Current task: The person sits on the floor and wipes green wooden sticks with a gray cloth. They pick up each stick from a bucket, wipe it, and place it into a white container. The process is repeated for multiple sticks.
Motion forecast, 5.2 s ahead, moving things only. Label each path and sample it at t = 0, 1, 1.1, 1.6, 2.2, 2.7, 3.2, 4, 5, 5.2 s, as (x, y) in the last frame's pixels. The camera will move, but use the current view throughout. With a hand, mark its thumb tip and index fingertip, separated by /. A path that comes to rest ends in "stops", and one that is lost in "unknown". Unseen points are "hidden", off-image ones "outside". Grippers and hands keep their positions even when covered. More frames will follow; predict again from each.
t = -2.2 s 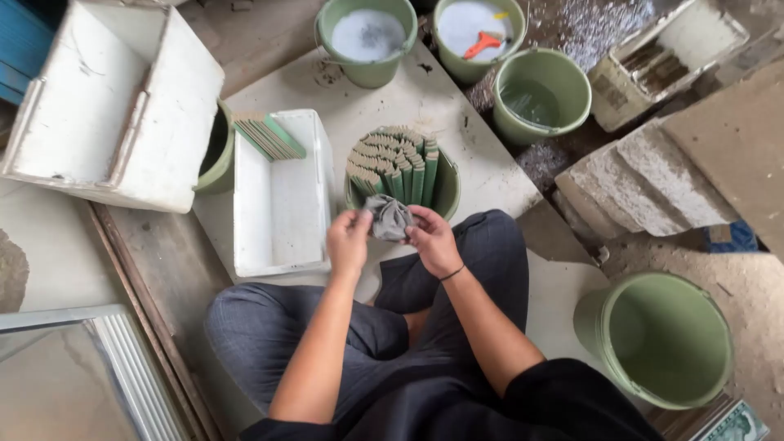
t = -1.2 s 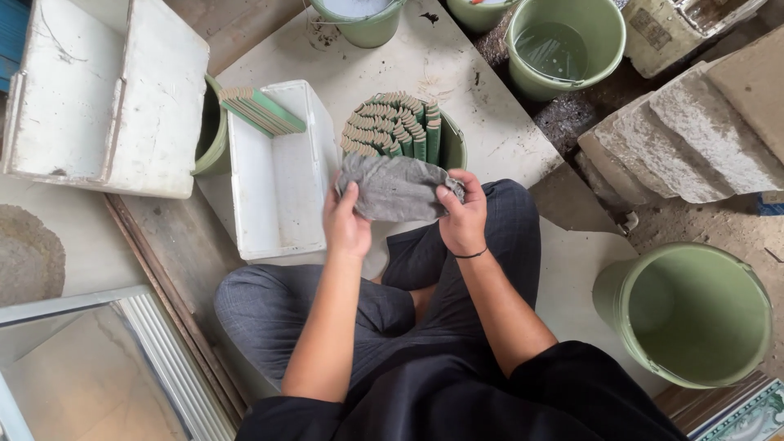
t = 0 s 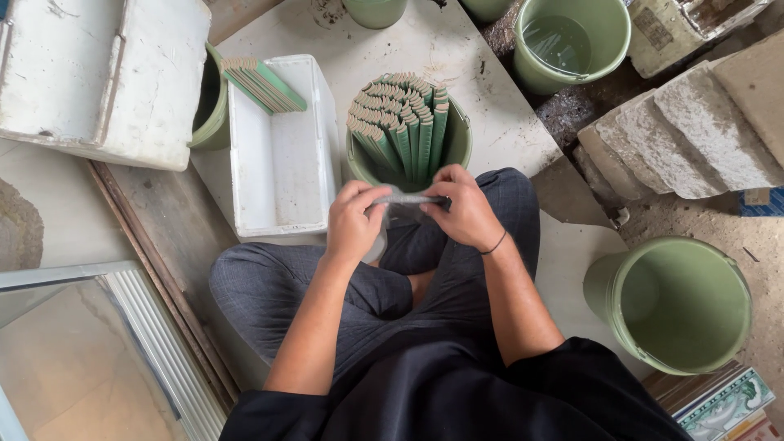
gray cloth: (409, 200) (436, 173) (435, 172) (435, 157) (440, 128) (463, 106) (436, 123) (392, 166) (446, 158) (423, 142)
green wooden stick: hidden hidden hidden hidden (423, 161) (435, 143) (427, 160) (385, 128) (349, 132) (377, 148)
left hand: (382, 202)/(389, 189) (392, 179)/(381, 146) (391, 184)/(384, 153) (418, 152)/(423, 146) (421, 181)/(420, 169) (412, 177)/(409, 159) (426, 176)/(425, 164) (359, 98)/(360, 100) (278, 99)/(284, 79) (320, 106)/(350, 86)
right hand: (426, 206)/(424, 197) (473, 160)/(439, 154) (472, 159)/(439, 152) (445, 165)/(444, 136) (480, 96)/(446, 117) (503, 71)/(478, 91) (482, 73)/(435, 104) (405, 133)/(390, 120) (476, 126)/(452, 117) (456, 115)/(434, 98)

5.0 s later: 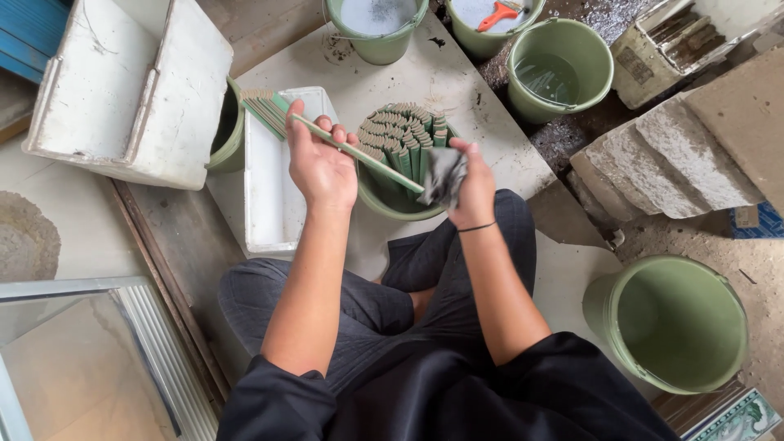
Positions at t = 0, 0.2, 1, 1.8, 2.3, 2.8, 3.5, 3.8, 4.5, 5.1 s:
gray cloth: (443, 176) (422, 160) (405, 220) (442, 155) (421, 149) (406, 190) (398, 222) (420, 191) (419, 184) (418, 178)
green wooden stick: (355, 152) (381, 164) (346, 166) (428, 190) (412, 183) (388, 151) (346, 187) (352, 189) (378, 177) (416, 195)
left hand: (293, 122)/(299, 105) (331, 127)/(357, 111) (275, 133)/(304, 115) (418, 235)/(421, 226) (413, 235)/(421, 238) (371, 171)/(372, 169) (297, 158)/(307, 139) (295, 167)/(342, 134) (368, 171)/(385, 147) (410, 199)/(416, 177)
right hand: (470, 148)/(449, 140) (452, 136)/(432, 122) (402, 192)/(389, 192) (466, 125)/(443, 132) (425, 121)/(431, 98) (398, 174)/(394, 177) (389, 226)/(395, 215) (437, 159)/(413, 154) (412, 190)/(409, 213) (437, 148)/(420, 172)

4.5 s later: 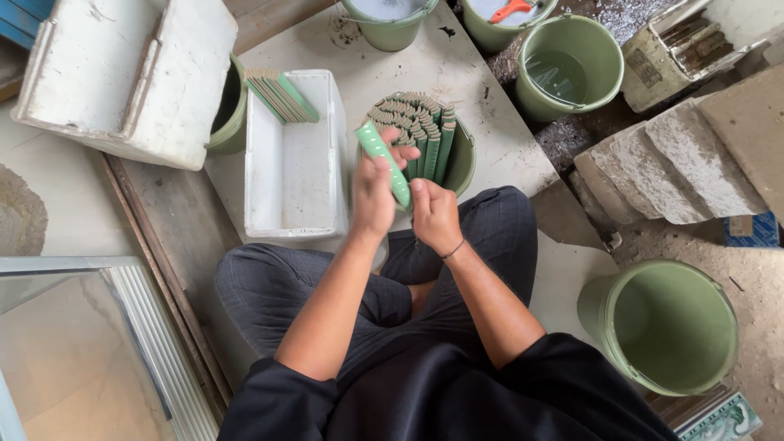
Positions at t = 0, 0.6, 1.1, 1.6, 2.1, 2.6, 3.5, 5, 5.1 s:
gray cloth: (427, 173) (426, 167) (426, 176) (485, 144) (447, 187) (412, 143) (426, 186) (452, 197) (452, 200)
green wooden stick: (385, 164) (423, 184) (420, 193) (405, 177) (399, 179) (415, 159) (296, 104) hidden hidden
left hand: (377, 157)/(394, 133) (418, 188)/(423, 166) (428, 204)/(420, 190) (409, 218)/(411, 215) (408, 217)/(413, 215) (415, 190)/(412, 193) (247, 78)/(271, 103) (388, 153)/(393, 136) (387, 165)/(391, 143)
right hand: (418, 179)/(413, 202) (446, 137)/(428, 162) (443, 134)/(422, 141) (519, 114)/(502, 101) (453, 158)/(446, 157) (448, 103)/(412, 112) (404, 192)/(416, 157) (460, 182)/(460, 162) (462, 184)/(463, 164)

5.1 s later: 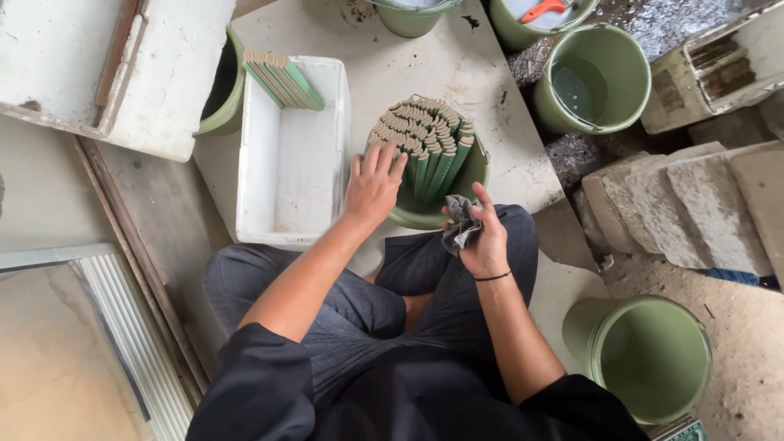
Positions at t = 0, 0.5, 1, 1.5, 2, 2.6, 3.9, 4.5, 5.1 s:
gray cloth: (461, 223) (456, 225) (436, 154) (420, 180) (443, 165) (479, 173) (429, 185) (419, 211) (406, 246)
green wooden stick: hidden hidden (433, 159) (400, 144) (388, 141) (405, 160) (431, 166) (427, 170) (361, 179)
left hand: (396, 178)/(404, 157) (411, 191)/(416, 183) (427, 159)/(439, 151) (374, 136)/(377, 119) (390, 140)/(373, 127) (387, 147)/(379, 140) (425, 221)/(422, 233) (419, 228)/(416, 248) (328, 123)/(360, 132)
right hand: (474, 210)/(476, 185) (481, 211)/(473, 193) (459, 144)/(424, 134) (442, 156)/(427, 157) (460, 146)/(450, 168) (515, 159)/(471, 173) (421, 170)/(420, 174) (420, 198)/(411, 206) (398, 241)/(399, 236)

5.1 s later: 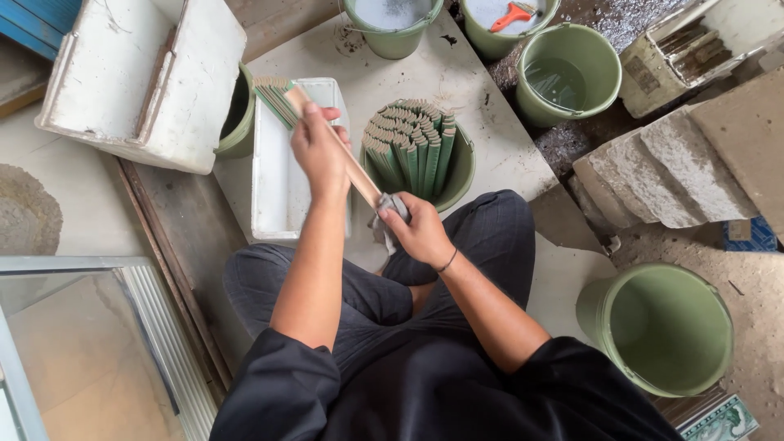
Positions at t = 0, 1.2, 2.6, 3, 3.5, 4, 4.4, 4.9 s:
gray cloth: (390, 214) (390, 189) (425, 205) (446, 198) (454, 214) (435, 212) (442, 205) (428, 200)
green wooden stick: (342, 154) (389, 154) (370, 190) (330, 163) (316, 144) (284, 109) hidden hidden
left hand: (307, 105)/(336, 112) (404, 217)/(394, 213) (356, 196)/(356, 175) (366, 189)/(366, 191) (346, 176)/(343, 185) (282, 104)/(279, 84) (293, 96)/(304, 87) (302, 96)/(298, 96)
right hand: (382, 209)/(383, 207) (379, 177)/(385, 173) (406, 203)/(406, 192) (431, 192)/(441, 184) (442, 208)/(450, 201) (424, 209)/(430, 202) (432, 202)/(436, 195) (416, 198)/(421, 191)

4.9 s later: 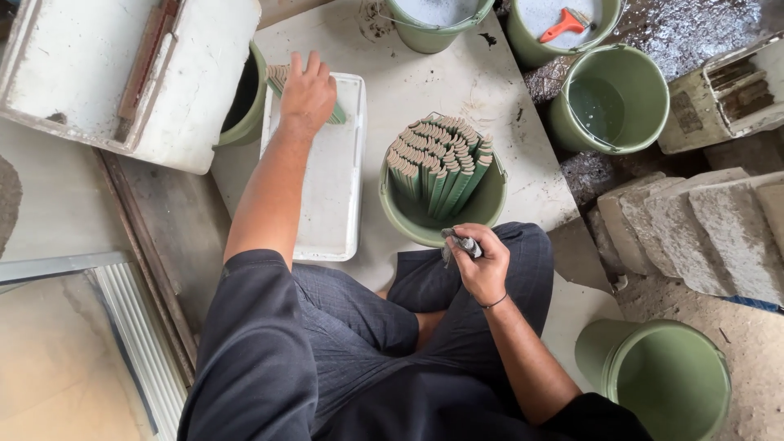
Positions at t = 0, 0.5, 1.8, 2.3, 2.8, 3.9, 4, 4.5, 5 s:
gray cloth: (463, 245) (475, 251) (460, 205) (485, 173) (478, 175) (450, 256) (466, 245) (529, 180) (500, 200)
green wooden stick: hidden hidden (449, 196) (452, 217) (444, 225) (399, 198) (399, 197) (443, 235) (467, 241)
left hand: (325, 90)/(319, 88) (350, 106)/(368, 91) (456, 287)/(457, 288) (437, 266)/(425, 268) (431, 271)/(420, 276) (377, 160)/(401, 181) (373, 163)/(397, 175) (378, 273)/(406, 241) (446, 263)/(448, 270)
right hand: (449, 240)/(457, 234) (461, 245)/(469, 239) (451, 194)/(452, 176) (475, 165)/(489, 140) (459, 168)/(466, 155) (426, 255)/(429, 251) (438, 244)/(442, 235) (508, 169)/(511, 165) (521, 183)/(508, 162)

